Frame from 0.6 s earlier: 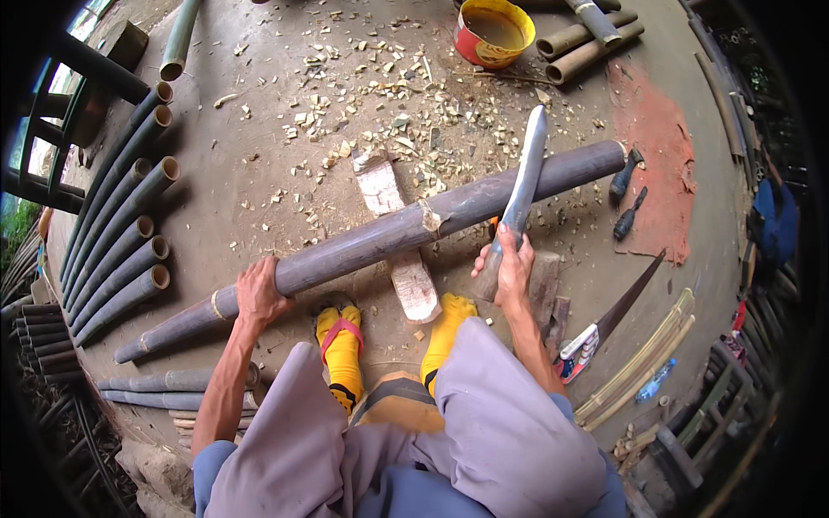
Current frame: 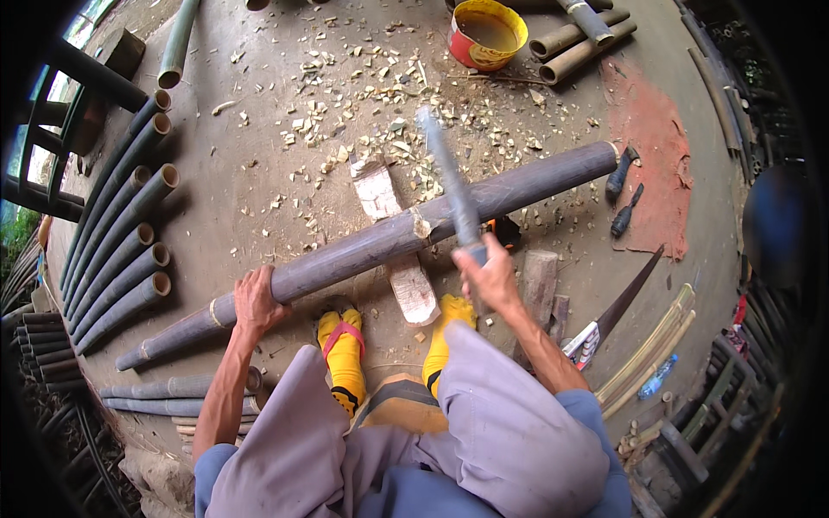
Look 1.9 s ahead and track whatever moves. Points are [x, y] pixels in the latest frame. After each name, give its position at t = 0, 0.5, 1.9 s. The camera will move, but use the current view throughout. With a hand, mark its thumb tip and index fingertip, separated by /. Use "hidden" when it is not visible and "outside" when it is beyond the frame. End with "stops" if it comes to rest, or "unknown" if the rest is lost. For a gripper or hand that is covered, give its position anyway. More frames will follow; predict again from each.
steel machete: [456, 190] [416, 205] [503, 198]
right hand: [458, 256]/[468, 253] [424, 272]/[436, 267] [464, 248]/[468, 251]

